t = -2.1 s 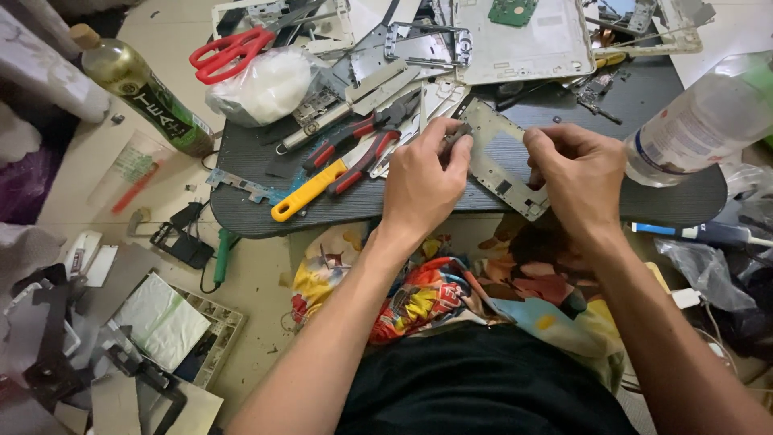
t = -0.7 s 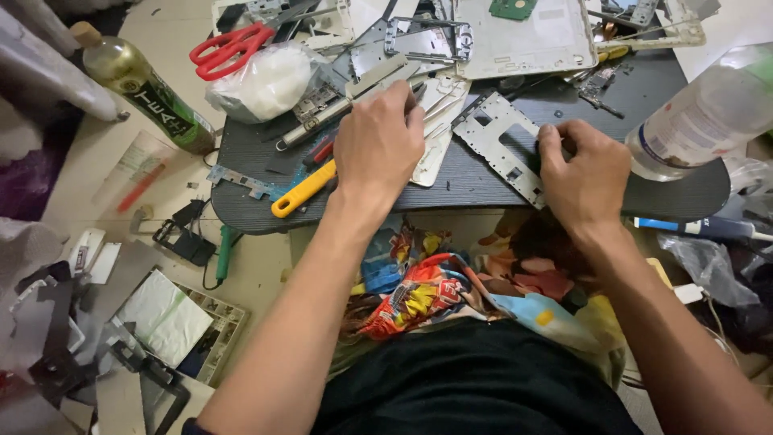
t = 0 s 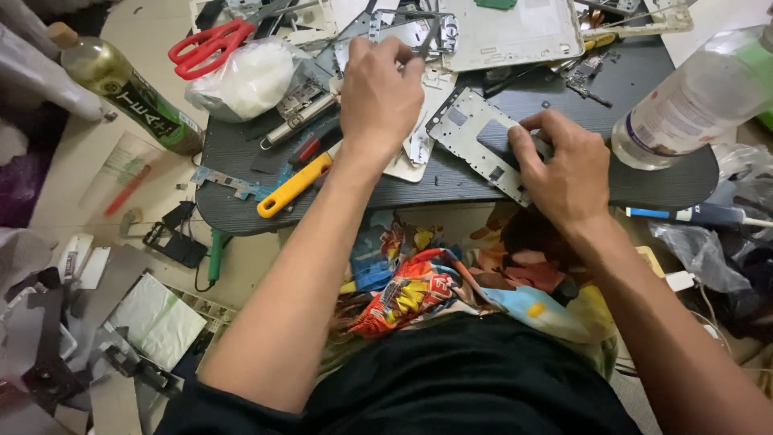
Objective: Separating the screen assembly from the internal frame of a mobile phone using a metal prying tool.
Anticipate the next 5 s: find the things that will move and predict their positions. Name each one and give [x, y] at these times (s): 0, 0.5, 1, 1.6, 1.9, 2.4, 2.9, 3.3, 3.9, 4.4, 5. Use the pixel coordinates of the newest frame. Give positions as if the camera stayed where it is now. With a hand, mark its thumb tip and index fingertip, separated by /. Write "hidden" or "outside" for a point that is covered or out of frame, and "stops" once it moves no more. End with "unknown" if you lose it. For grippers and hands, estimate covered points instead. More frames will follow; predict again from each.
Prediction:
silver phone internal frame: [486, 143] [494, 152] [491, 151] [490, 151] [492, 152] [502, 159] [495, 149] [497, 150] [535, 76] [503, 130] [500, 130]
left hand: [416, 60]/[409, 62] [465, 80]/[468, 119] [486, 136]/[474, 164] [485, 139]/[475, 166] [481, 134]/[471, 167] [499, 129]/[481, 147] [498, 132]/[477, 162] [500, 137]/[477, 170] [470, 110]/[451, 149] [472, 131]/[454, 157] [476, 154]/[465, 164]
right hand: [515, 127]/[521, 132] [509, 134]/[523, 141] [502, 139]/[518, 138] [502, 138]/[518, 138] [505, 138]/[521, 138] [509, 137]/[526, 136] [509, 136]/[527, 136] [510, 134]/[526, 136] [545, 98]/[556, 113] [508, 144]/[530, 114] [506, 163]/[525, 111]

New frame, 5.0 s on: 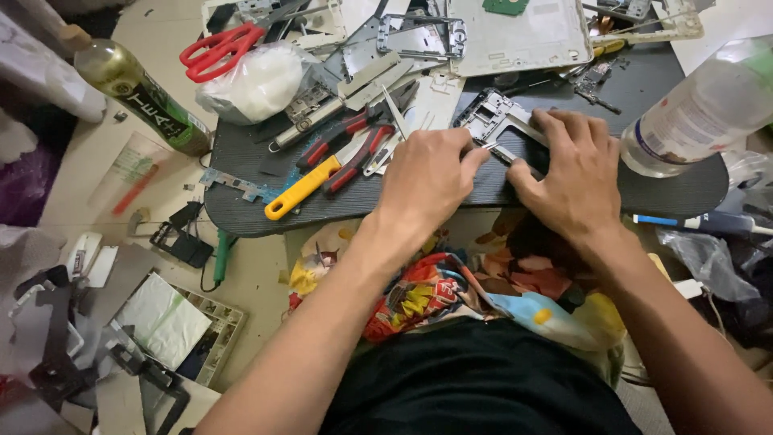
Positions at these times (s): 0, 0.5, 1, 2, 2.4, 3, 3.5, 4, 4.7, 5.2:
left hand: [486, 159]/[474, 169] [482, 163]/[471, 172] [486, 160]/[471, 176] [481, 157]/[469, 176] [481, 158]/[469, 177] [481, 163]/[468, 184] [482, 163]/[471, 185] [484, 162]/[477, 181] [485, 157]/[470, 177] [481, 165]/[475, 181]

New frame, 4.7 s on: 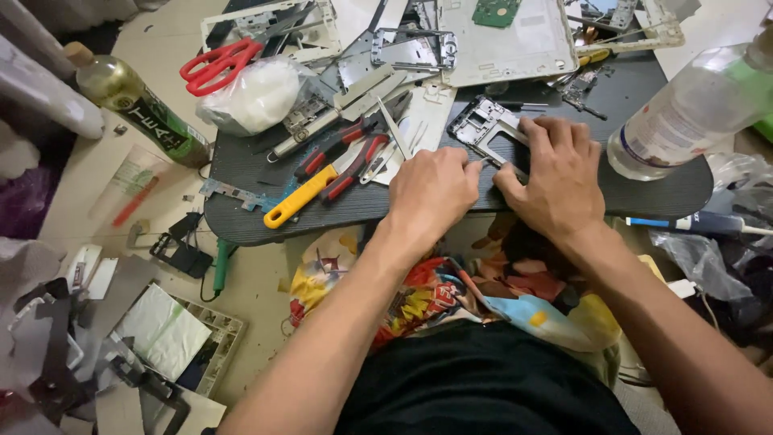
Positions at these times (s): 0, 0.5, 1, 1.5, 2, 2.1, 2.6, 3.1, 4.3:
thin metal tweezers: [418, 137] [418, 137] [418, 137] [418, 137] [418, 137] [418, 137] [430, 129] [446, 119] [449, 108]
left hand: [477, 163]/[463, 183] [473, 171]/[468, 186] [474, 175]/[463, 195] [477, 167]/[465, 184] [475, 164]/[461, 183] [475, 164]/[463, 180] [463, 143]/[455, 135] [410, 136]/[398, 124] [461, 138]/[459, 139]

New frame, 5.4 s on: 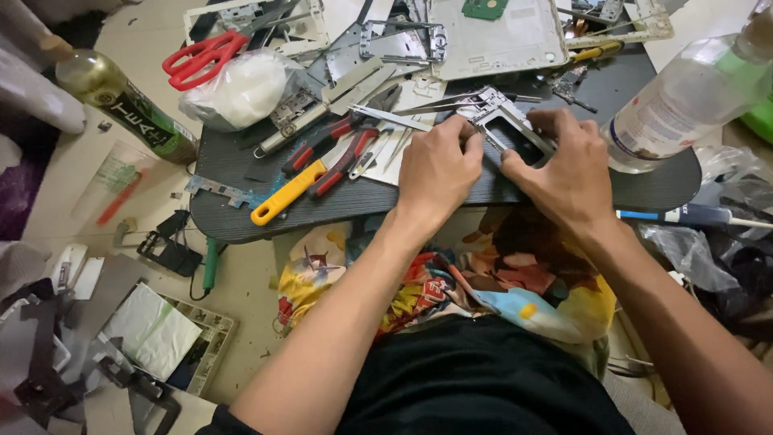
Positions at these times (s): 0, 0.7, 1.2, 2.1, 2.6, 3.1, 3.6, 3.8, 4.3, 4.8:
right hand: [499, 153]/[531, 113] [491, 136]/[520, 114] [490, 139]/[519, 117] [487, 134]/[513, 119] stops

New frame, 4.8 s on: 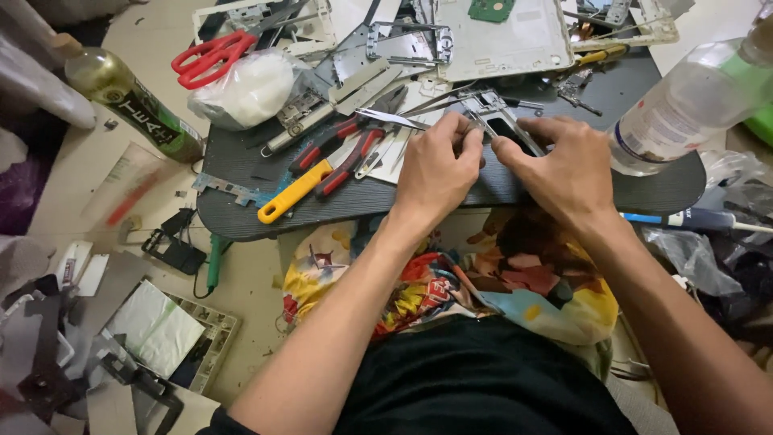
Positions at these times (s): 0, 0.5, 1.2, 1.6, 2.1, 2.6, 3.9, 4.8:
left hand: [476, 134]/[478, 144] [477, 142]/[475, 152] [471, 143]/[470, 152] [476, 149]/[470, 159] [470, 146]/[465, 154] [469, 145]/[466, 153] [467, 146]/[466, 154] [470, 147]/[471, 158]
right hand: [492, 137]/[517, 119] [486, 147]/[516, 126] [486, 150]/[517, 124] stops

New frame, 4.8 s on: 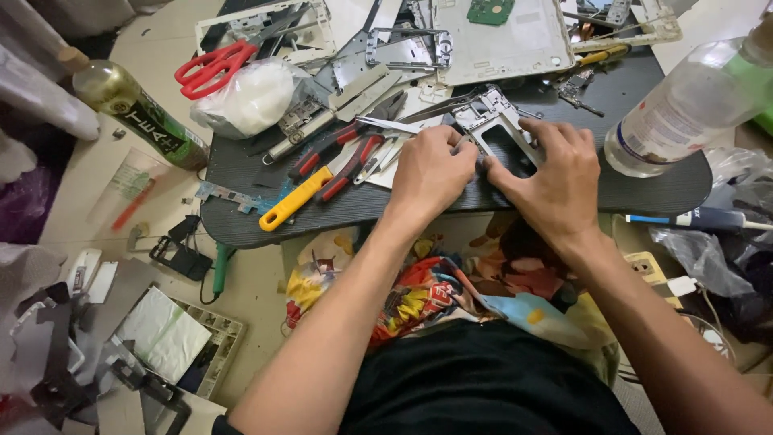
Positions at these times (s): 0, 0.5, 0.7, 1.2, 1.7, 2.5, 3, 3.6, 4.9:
right hand: [488, 159]/[522, 121] [484, 163]/[524, 116] [486, 162]/[528, 110] [485, 160]/[532, 109] [486, 164]/[532, 109] [485, 162]/[533, 106] [486, 164]/[530, 110] [482, 163]/[530, 108] [486, 152]/[515, 130]

